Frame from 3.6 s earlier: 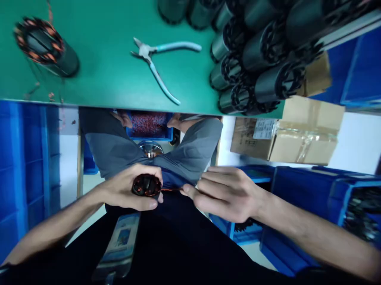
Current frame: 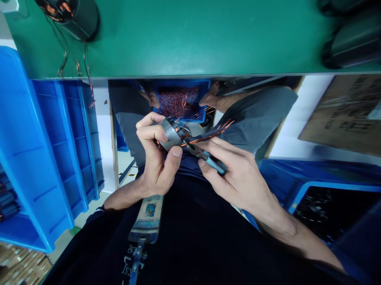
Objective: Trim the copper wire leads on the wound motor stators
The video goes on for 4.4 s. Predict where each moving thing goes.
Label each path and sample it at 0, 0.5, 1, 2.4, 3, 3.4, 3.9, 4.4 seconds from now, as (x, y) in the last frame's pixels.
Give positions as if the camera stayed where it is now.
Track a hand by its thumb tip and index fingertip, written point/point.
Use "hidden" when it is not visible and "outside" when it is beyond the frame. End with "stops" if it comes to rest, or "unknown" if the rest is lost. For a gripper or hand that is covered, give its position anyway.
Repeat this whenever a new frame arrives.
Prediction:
copper-wound motor stator: (172, 135) (169, 114) (163, 120) (173, 139) (173, 141) (177, 140) (184, 142) (174, 140)
wire cutters with light blue handles: (206, 156) (181, 120) (179, 111) (208, 150) (204, 152) (205, 145) (209, 147) (205, 139)
left hand: (178, 150)/(167, 141) (168, 109)/(163, 110) (170, 127)/(165, 119) (171, 147)/(174, 127) (170, 147)/(166, 131) (163, 132)/(161, 136) (175, 134)/(170, 142) (166, 133)/(161, 137)
right hand: (199, 161)/(184, 147) (177, 115)/(177, 127) (169, 120)/(172, 124) (201, 153)/(186, 135) (201, 152)/(183, 135) (201, 150)/(187, 126) (207, 150)/(186, 128) (191, 149)/(181, 133)

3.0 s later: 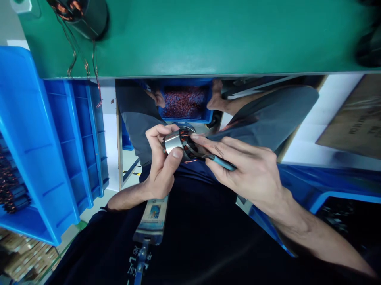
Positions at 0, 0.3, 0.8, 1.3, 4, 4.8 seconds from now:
copper-wound motor stator: (180, 143) (184, 143) (191, 145) (180, 143) hidden hidden
copper-wound motor stator: (80, 14) (80, 14) (80, 14) (80, 14) (93, 133) (163, 164)
wire cutters with light blue handles: (213, 157) (213, 149) (216, 152) (214, 143) (198, 195) (261, 169)
left hand: (176, 150)/(172, 133) (170, 135)/(167, 138) (182, 137)/(176, 144) (172, 135)/(167, 138) (138, 127)/(103, 88) (185, 185)/(161, 155)
right hand: (208, 156)/(190, 138) (208, 153)/(194, 128) (215, 154)/(194, 131) (198, 152)/(188, 135) (183, 190)/(176, 182) (193, 166)/(186, 162)

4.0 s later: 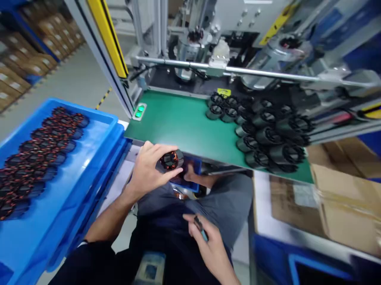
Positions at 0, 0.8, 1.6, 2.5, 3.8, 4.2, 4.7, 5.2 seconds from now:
copper-wound motor stator: (171, 160) (192, 181) hidden (188, 173) (193, 180) (192, 177) (193, 174) (192, 177)
wire cutters with light blue handles: (201, 228) (227, 187) (199, 197) (198, 192) (202, 190) (215, 189) (215, 185) (207, 196)
left hand: (178, 165)/(176, 149) (198, 199)/(187, 180) unknown
right hand: (190, 222)/(183, 217) (203, 186)/(198, 187) (200, 204)/(192, 188) (192, 191)/(188, 189) (192, 194)/(191, 194) (193, 194)/(195, 181) (205, 190)/(199, 179) (205, 199)/(196, 177)

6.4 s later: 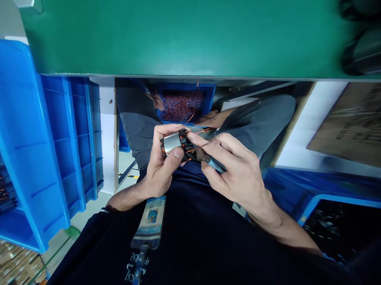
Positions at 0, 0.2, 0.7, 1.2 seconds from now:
copper-wound motor stator: (177, 145) (176, 140) (175, 137) (176, 145)
wire cutters with light blue handles: (208, 159) (206, 152) (199, 148) (201, 159)
left hand: (178, 149)/(182, 130) (180, 139)/(179, 126) (165, 124)/(165, 130) (173, 138)/(166, 139)
right hand: (205, 158)/(188, 134) (200, 150)/(187, 131) (194, 150)/(185, 127) (197, 160)/(187, 130)

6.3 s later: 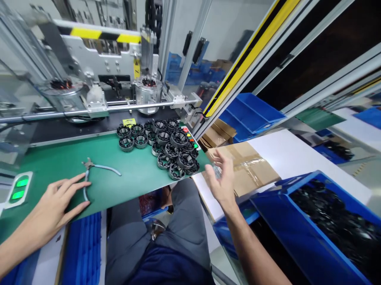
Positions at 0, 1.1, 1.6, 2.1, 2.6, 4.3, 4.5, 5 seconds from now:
left hand: (84, 200)/(91, 186) (126, 151)/(115, 134) (126, 152)/(116, 133) (101, 186)/(114, 171) (120, 206)/(126, 186) (115, 209)/(129, 180) stops

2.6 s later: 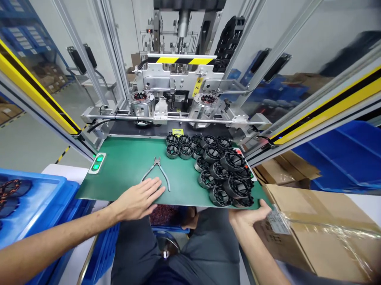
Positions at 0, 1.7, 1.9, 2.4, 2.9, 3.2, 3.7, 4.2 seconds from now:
right hand: (260, 201)/(257, 190) (258, 199)/(257, 198) stops

